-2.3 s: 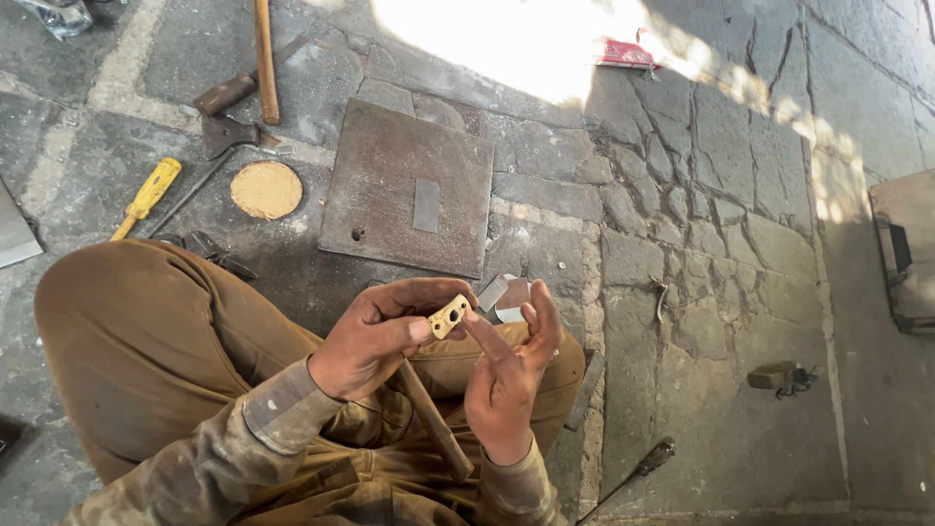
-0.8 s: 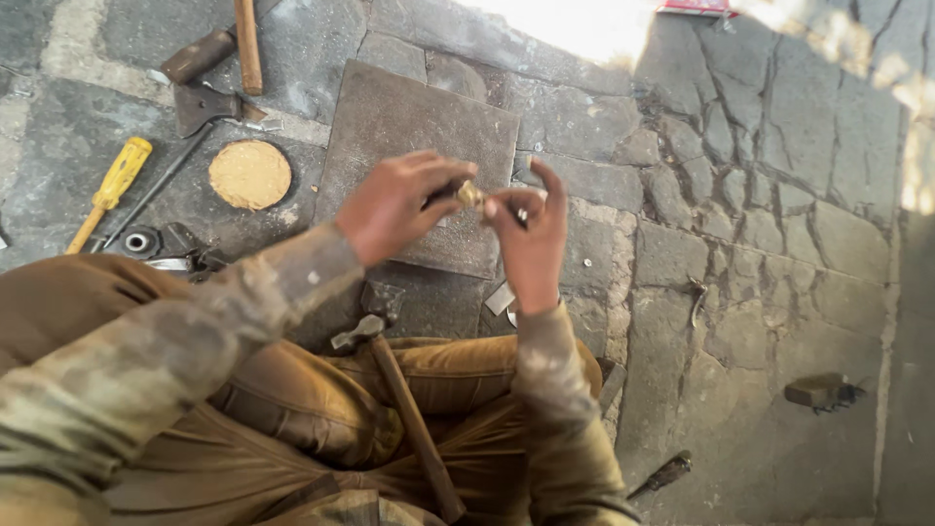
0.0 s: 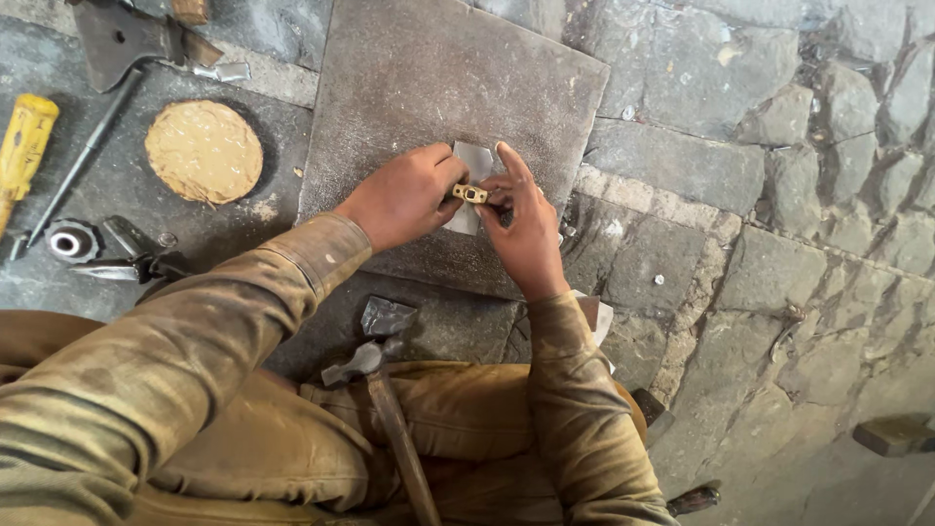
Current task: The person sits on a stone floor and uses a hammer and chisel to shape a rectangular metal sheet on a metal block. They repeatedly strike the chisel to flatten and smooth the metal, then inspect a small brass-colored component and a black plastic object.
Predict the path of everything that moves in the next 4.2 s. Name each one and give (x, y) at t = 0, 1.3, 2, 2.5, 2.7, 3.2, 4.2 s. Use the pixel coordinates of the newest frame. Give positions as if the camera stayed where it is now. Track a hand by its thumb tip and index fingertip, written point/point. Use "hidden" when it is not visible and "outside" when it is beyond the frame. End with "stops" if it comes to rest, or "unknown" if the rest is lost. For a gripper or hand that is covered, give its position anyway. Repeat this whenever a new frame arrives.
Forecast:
small brass component: (469, 193) (462, 196) (474, 189) (472, 198) (506, 166) (488, 174) (658, 354)
small rectangular metal sheet: (469, 178) (469, 178) (469, 178) (469, 178) (469, 178) (462, 155) hidden
left hand: (457, 205)/(456, 182) (452, 206)/(449, 187) (441, 191)/(447, 189) (461, 194)/(458, 182) (470, 157)/(459, 146) (455, 172)/(438, 149) (337, 139)/(341, 95)
right hand: (481, 210)/(504, 142) (473, 211)/(494, 143) (494, 199)/(496, 115) (479, 203)/(505, 127) (508, 191)/(564, 131) (491, 194)/(538, 160) (643, 372)/(722, 389)

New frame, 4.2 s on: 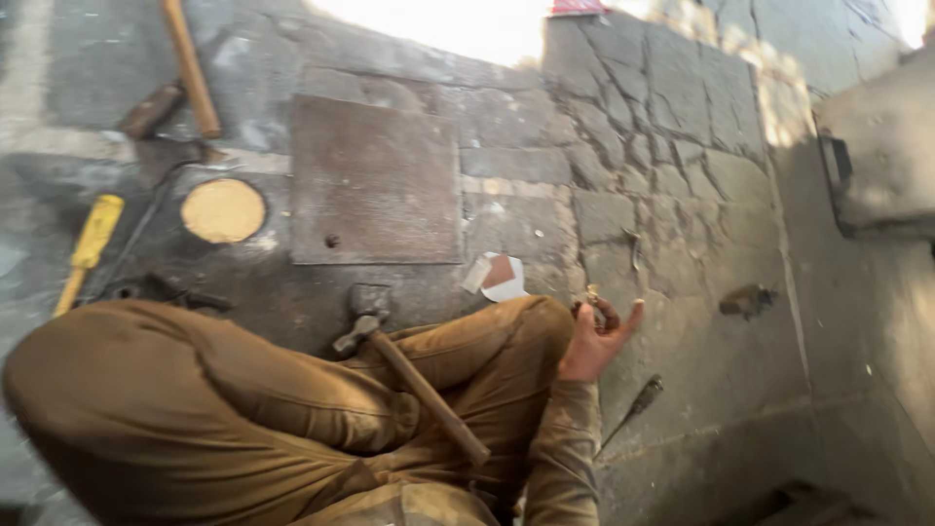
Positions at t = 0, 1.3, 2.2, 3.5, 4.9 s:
small brass component: (592, 295) (585, 300) (417, 291) (371, 266) (452, 329)
curved metal sheet with a tapered tab: hidden (475, 198) (399, 185) stops
left hand: (345, 201)/(342, 179) (485, 178)/(482, 169) (412, 313)/(406, 267) (381, 289)/(365, 237) (426, 320)/(455, 311)
right hand: (587, 309)/(641, 303) (582, 314)/(627, 305) (439, 297)/(417, 274) (280, 199)/(234, 174) (482, 337)/(469, 323)

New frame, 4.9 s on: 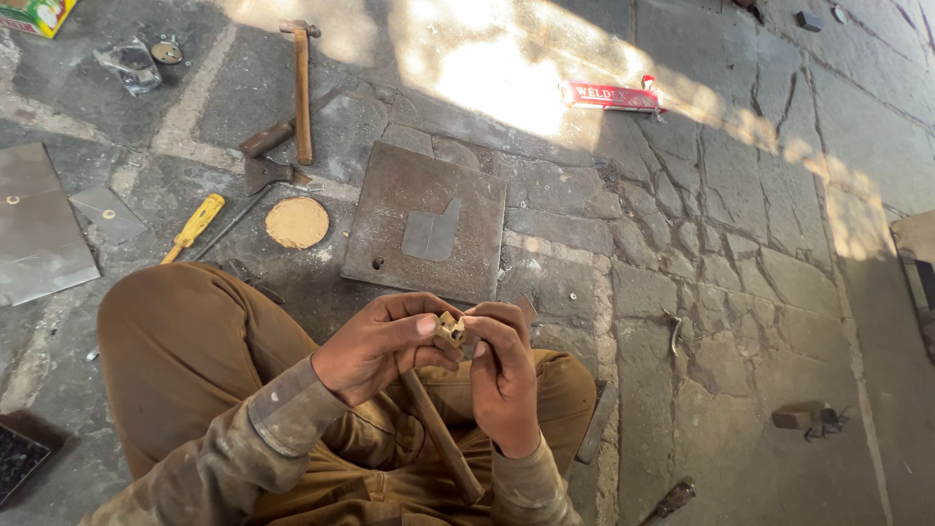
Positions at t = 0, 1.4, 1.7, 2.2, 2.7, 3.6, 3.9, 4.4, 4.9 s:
small brass component: (450, 330) (454, 316) (452, 318) (450, 327) (446, 325) (434, 271) (431, 279) (430, 286) (430, 290)
left hand: (428, 315)/(455, 317) (434, 330)/(457, 286) (426, 322)/(462, 295) (427, 320)/(467, 309) (420, 317)/(457, 303) (428, 275)/(431, 262) (423, 289)/(424, 274) (421, 295)/(423, 279) (420, 301)/(423, 286)
right hand: (478, 344)/(466, 322) (476, 371)/(464, 326) (484, 366)/(468, 326) (498, 357)/(472, 322) (460, 345)/(509, 317) (445, 277)/(468, 244) (436, 292)/(449, 252) (434, 298)/(446, 256) (433, 302)/(444, 260)

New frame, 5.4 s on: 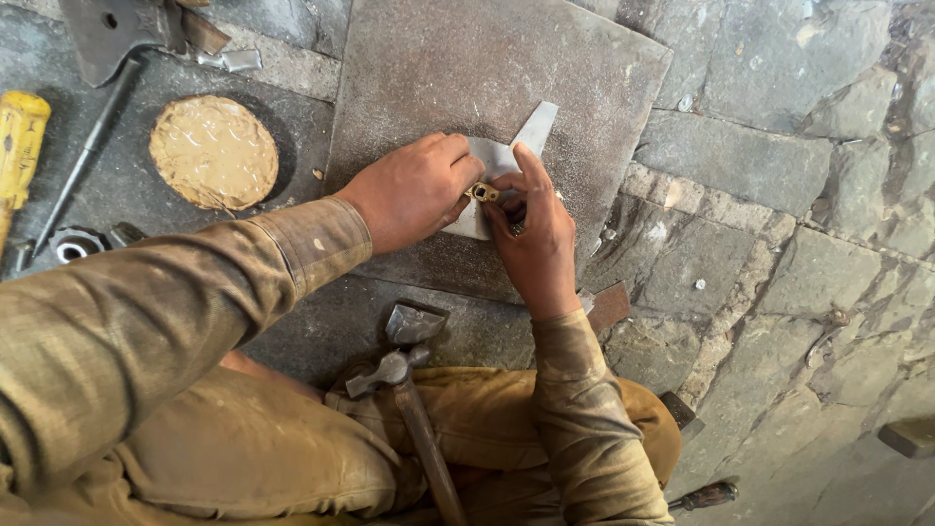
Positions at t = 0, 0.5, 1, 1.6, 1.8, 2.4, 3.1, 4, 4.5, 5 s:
small brass component: (482, 191) (479, 186) (482, 189) (526, 182) (563, 237) (551, 250) (616, 275) (649, 257) stops
curved metal sheet with a tapered tab: (488, 168) (488, 168) (488, 168) (488, 168) (495, 143) (506, 143) outside outside stops
left hand: (461, 202)/(471, 175) (457, 182)/(460, 173) (453, 175)/(454, 173) (486, 185)/(495, 136) (456, 191)/(492, 79) (450, 179)/(515, 82) outside outside unknown
right hand: (484, 207)/(520, 146) (487, 199)/(513, 116) (487, 200)/(515, 107) (526, 195)/(602, 128) (557, 247)/(641, 199) (553, 252)/(624, 221) (613, 279)/(678, 270) (659, 259)/(687, 241) unknown

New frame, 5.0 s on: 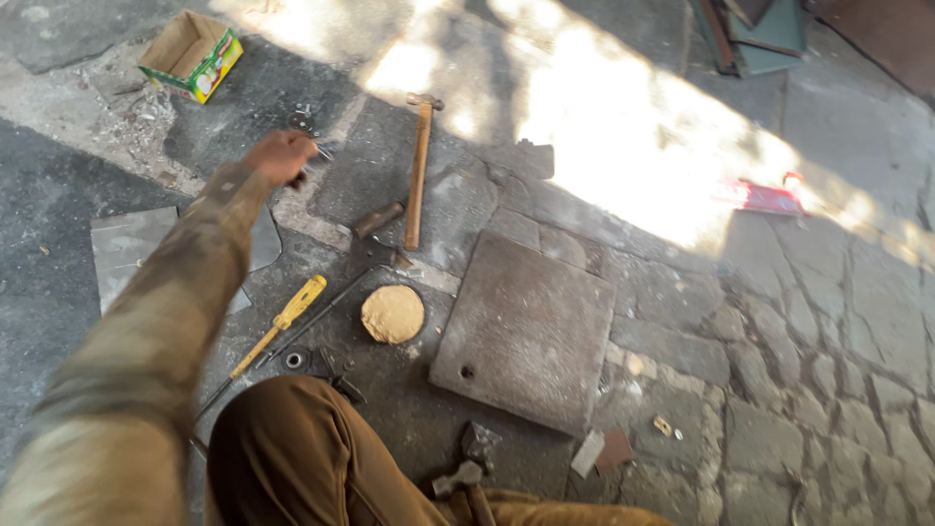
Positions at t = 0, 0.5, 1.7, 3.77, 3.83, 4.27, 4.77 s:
black square plastic object: (305, 152) outside outside outside outside (473, 516) outside
clear plastic wrapper: (316, 152) outside (477, 496) (512, 516) (507, 518) (494, 506) (472, 511)
left hand: (316, 147)/(318, 154) (479, 455)/(483, 466) (463, 435)/(472, 455) outside outside/(406, 525) (452, 463)/(486, 480) (424, 465)/(463, 483)
right hand: (584, 504)/(603, 479) outside/(531, 483) outside outside/(571, 517) outside/(551, 515) outside (590, 513)/(583, 500)

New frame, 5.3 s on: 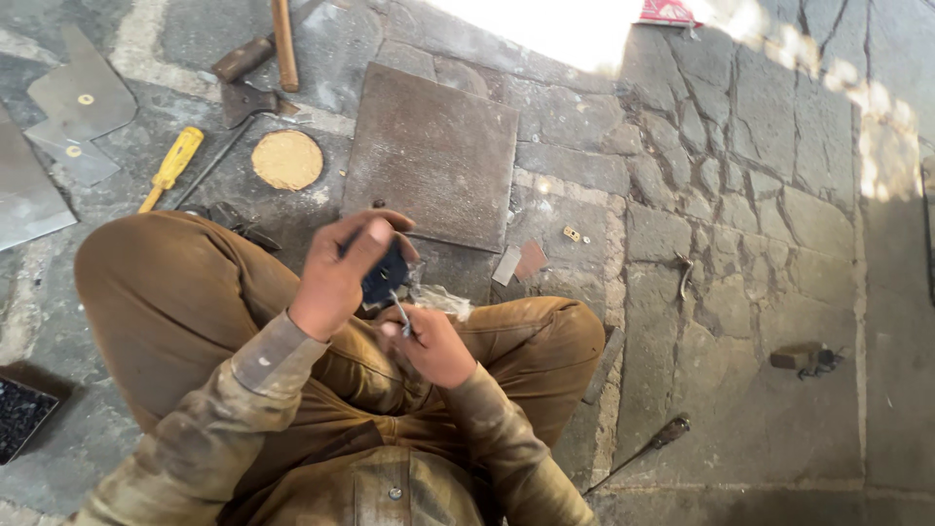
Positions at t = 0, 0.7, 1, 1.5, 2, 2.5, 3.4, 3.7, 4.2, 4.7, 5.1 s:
black square plastic object: (383, 273) (264, 427) (269, 427) (278, 426) (278, 426) (278, 426) (278, 426) (278, 426) hidden hidden hidden
small metal keys tied with a strip: (403, 320) (487, 335) (442, 351) (398, 368) (396, 353) (397, 364) (408, 352) (411, 346) (410, 330) stops
left hand: (385, 228)/(406, 224) (290, 420)/(283, 381) (335, 449)/(338, 397) (395, 347)/(404, 339) (383, 327)/(383, 325) (382, 338)/(383, 327) (399, 340)/(403, 338) (401, 342)/(416, 340) (400, 335)/(405, 334) (404, 335)/(415, 340) (396, 335)/(401, 327)
right hand: (385, 329)/(381, 321) (485, 350)/(471, 337) (427, 369)/(430, 317) (392, 375)/(390, 354) (389, 359)/(387, 357) (405, 344)/(392, 342) (416, 364)/(409, 363) (425, 349)/(421, 355) (425, 339)/(424, 337) (419, 331)/(418, 329) (432, 323)/(435, 328)

